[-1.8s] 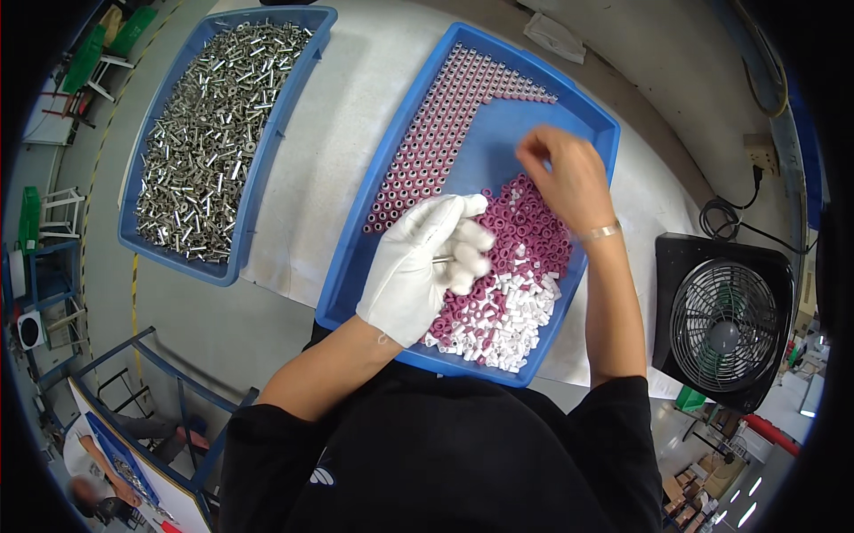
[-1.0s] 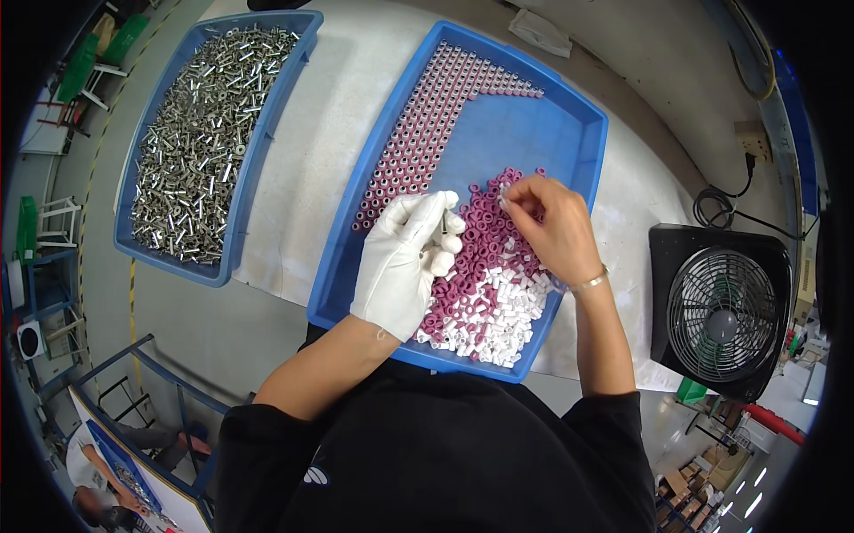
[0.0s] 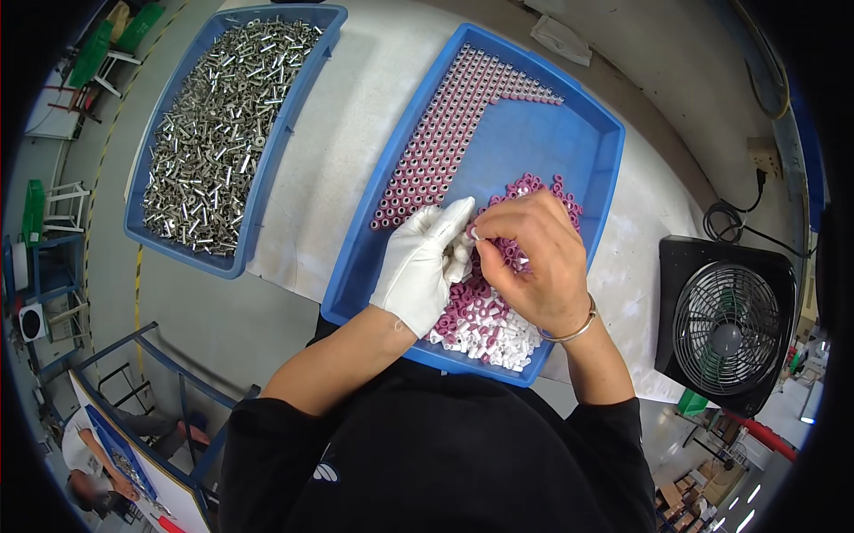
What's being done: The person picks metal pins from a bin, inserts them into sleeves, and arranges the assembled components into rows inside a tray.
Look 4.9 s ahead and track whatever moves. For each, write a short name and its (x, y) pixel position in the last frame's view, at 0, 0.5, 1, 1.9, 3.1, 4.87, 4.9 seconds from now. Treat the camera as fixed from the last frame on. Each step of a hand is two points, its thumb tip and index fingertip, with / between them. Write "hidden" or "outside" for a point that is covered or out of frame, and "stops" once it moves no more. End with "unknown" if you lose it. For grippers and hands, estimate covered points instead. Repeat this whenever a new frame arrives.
small bunch of metal pins: (448, 251) (464, 234) (463, 231) (459, 236) hidden hidden hidden
white sleeve with pink ring: (474, 233) (498, 128) (491, 109) hidden hidden hidden hidden
white sleeve with pink ring: hidden hidden hidden hidden (494, 249) (490, 115) (490, 115)
left hand: (454, 202)/(458, 210) (459, 204)/(487, 202) (458, 208)/(488, 200) (455, 208)/(474, 212) (477, 224)/(466, 236) (449, 203)/(477, 210) (446, 203)/(474, 210)
right hand: (484, 242)/(483, 233) (505, 139)/(505, 131) (503, 115)/(505, 109) (560, 258)/(560, 254) (500, 260)/(507, 255) (509, 127)/(511, 122) (513, 142)/(517, 138)

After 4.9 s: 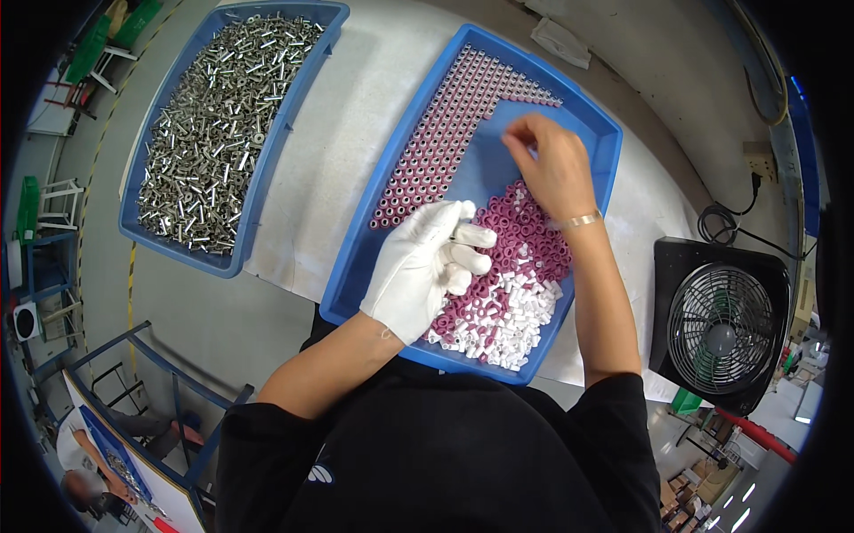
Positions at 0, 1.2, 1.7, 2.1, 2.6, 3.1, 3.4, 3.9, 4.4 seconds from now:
white sleeve with pink ring: hidden (518, 259) (479, 238) (491, 243) (472, 240) (485, 125) (479, 122) hidden hidden
left hand: (445, 204)/(473, 211) (464, 228)/(466, 229) (456, 221)/(458, 222) (457, 221)/(457, 224) (452, 211)/(466, 226) (439, 208)/(475, 222) (438, 208)/(476, 225) (437, 214)/(477, 231) (411, 231)/(453, 247)
right hand: (512, 143)/(515, 139) (521, 250)/(526, 246) (488, 238)/(493, 237) (487, 248)/(496, 243) (474, 241)/(478, 235) (494, 128)/(495, 126) (490, 125)/(491, 117) (739, 195)/(719, 31) unknown

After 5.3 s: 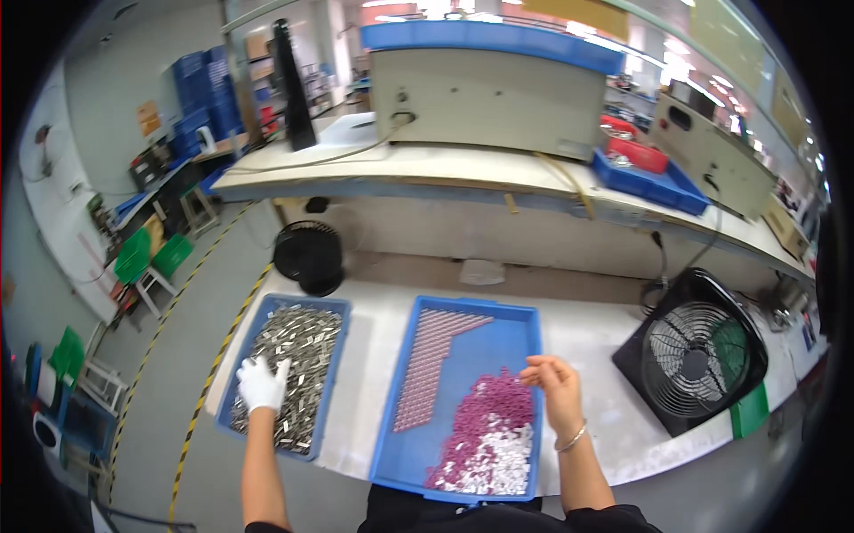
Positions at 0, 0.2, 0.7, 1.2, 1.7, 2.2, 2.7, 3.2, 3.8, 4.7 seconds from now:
large handful of metal pins: hidden hidden hidden (255, 373) (232, 371) (239, 362) (359, 402) (439, 441) (449, 442) (456, 445)
white sleeve with pink ring: hidden hidden hidden hidden hidden (512, 435) (493, 392) (466, 405) (457, 421) (467, 419)
left hand: (284, 364)/(262, 365) (289, 367)/(275, 368) (272, 350)/(271, 356) (237, 358)/(244, 352) (244, 369)/(239, 363) (234, 357)/(226, 346) (349, 377)/(359, 368) (434, 418)/(450, 415) (444, 421)/(462, 409) (453, 427)/(467, 411)
right hand: (539, 366)/(528, 359) (540, 376)/(530, 370) (542, 381)/(533, 377) (526, 390)/(519, 386) (519, 400)/(515, 392) (522, 434)/(521, 433) (497, 398)/(496, 393) (477, 406)/(474, 403) (465, 422)/(464, 418) (468, 425)/(469, 421)

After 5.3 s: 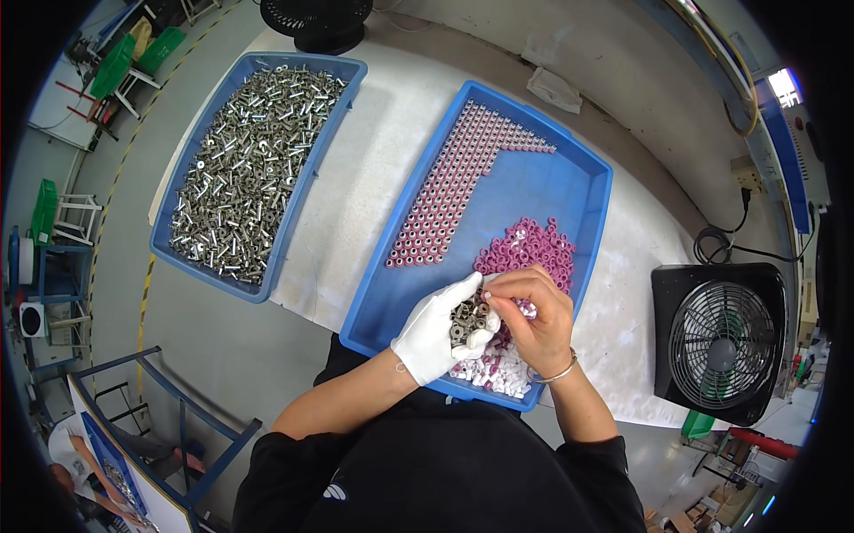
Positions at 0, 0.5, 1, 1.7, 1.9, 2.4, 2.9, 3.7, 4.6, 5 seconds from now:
large handful of metal pins: (468, 318) (472, 317) (469, 318) (415, 281) (419, 284) (424, 285) (436, 296) (442, 305) (452, 312) (454, 316)
white sleeve with pink ring: (486, 294) (491, 289) (478, 291) (488, 181) (481, 179) hidden hidden hidden hidden hidden
white sleeve with pink ring: hidden hidden hidden hidden hidden hidden hidden (509, 252) (475, 276) (469, 281)
left hand: (467, 280)/(487, 289) (467, 281)/(492, 279) (463, 281)/(486, 279) (405, 236)/(439, 239) (408, 240)/(442, 241) (413, 240)/(449, 239) (429, 258)/(460, 251) (437, 262)/(464, 257) (457, 274)/(480, 251) (459, 286)/(482, 261)
right hand: (487, 302)/(492, 295) (488, 296)/(494, 290) (484, 298)/(486, 291) (497, 184)/(498, 182) (493, 182)/(494, 180) (473, 309)/(463, 305) (514, 325)/(516, 321) (516, 259)/(513, 253) (483, 279)/(484, 275) (478, 288)/(478, 281)

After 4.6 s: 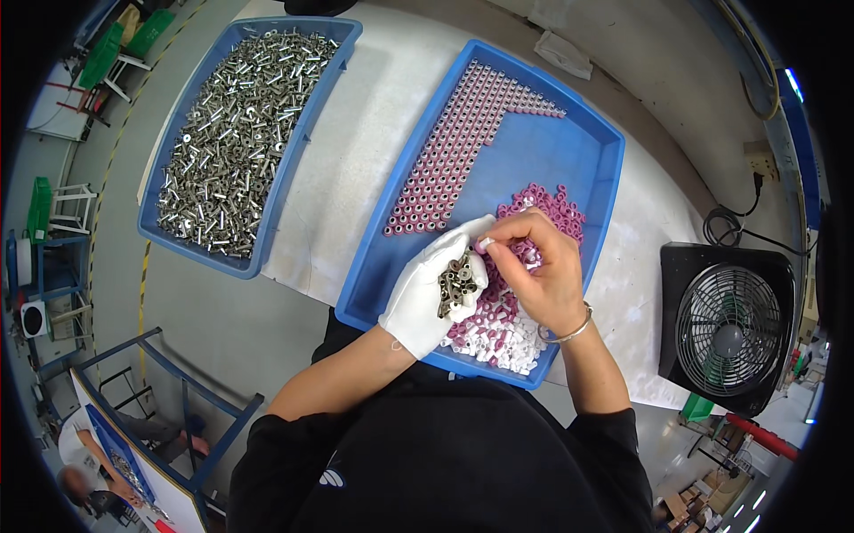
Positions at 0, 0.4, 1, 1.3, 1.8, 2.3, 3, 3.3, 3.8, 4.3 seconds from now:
large handful of metal pins: (456, 284) (458, 289) (455, 279) (451, 279) (441, 273) (443, 276) (448, 279) (450, 279) (452, 280) (456, 287)
white sleeve with pink ring: (482, 245) (475, 251) (496, 163) (487, 148) hidden hidden hidden hidden hidden hidden
white sleeve with pink ring: hidden hidden hidden hidden hidden hidden hidden (489, 260) (496, 261) (470, 269)
left hand: (462, 243)/(487, 218) (463, 256)/(488, 229) (454, 233)/(486, 237) (451, 232)/(486, 236) (440, 227)/(473, 226) (440, 230)/(473, 226) (452, 232)/(479, 223) (452, 234)/(474, 233) (455, 239)/(470, 241) (466, 241)/(470, 247)
right hand: (490, 249)/(491, 244) (484, 258)/(484, 251) (503, 174)/(504, 169) (496, 152)/(498, 144) (524, 255)/(526, 254) (533, 308)/(534, 302) (506, 264)/(502, 259) (500, 265)/(497, 263) (501, 269)/(503, 264) (478, 278)/(481, 278)

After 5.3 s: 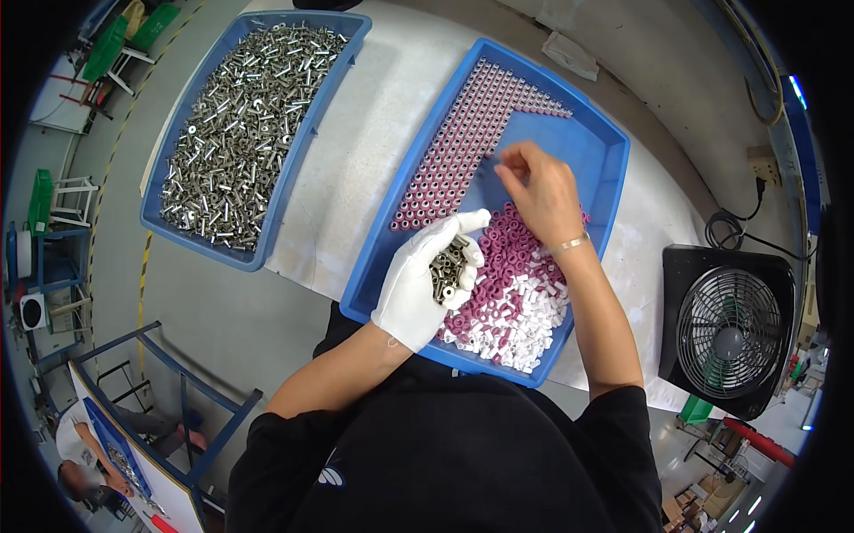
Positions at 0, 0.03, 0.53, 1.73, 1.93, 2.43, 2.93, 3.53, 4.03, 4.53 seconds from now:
white sleeve with pink ring: hidden hidden hidden hidden hidden hidden (464, 257) (493, 169) (486, 163) (486, 163)
left hand: (447, 222)/(480, 220) (445, 222)/(479, 219) (451, 226)/(483, 212) (442, 220)/(458, 223) (444, 220)/(459, 226) (446, 221)/(459, 226) (460, 224)/(465, 232) (449, 227)/(477, 227) stops
right hand: (507, 177)/(508, 173) (508, 183)/(511, 179) (485, 276)/(488, 277) (482, 277)/(479, 275) (480, 274)/(476, 271) (478, 275)/(476, 271) (471, 265)/(476, 262) (507, 178)/(506, 172) (515, 182)/(516, 179) (564, 288)/(561, 285)

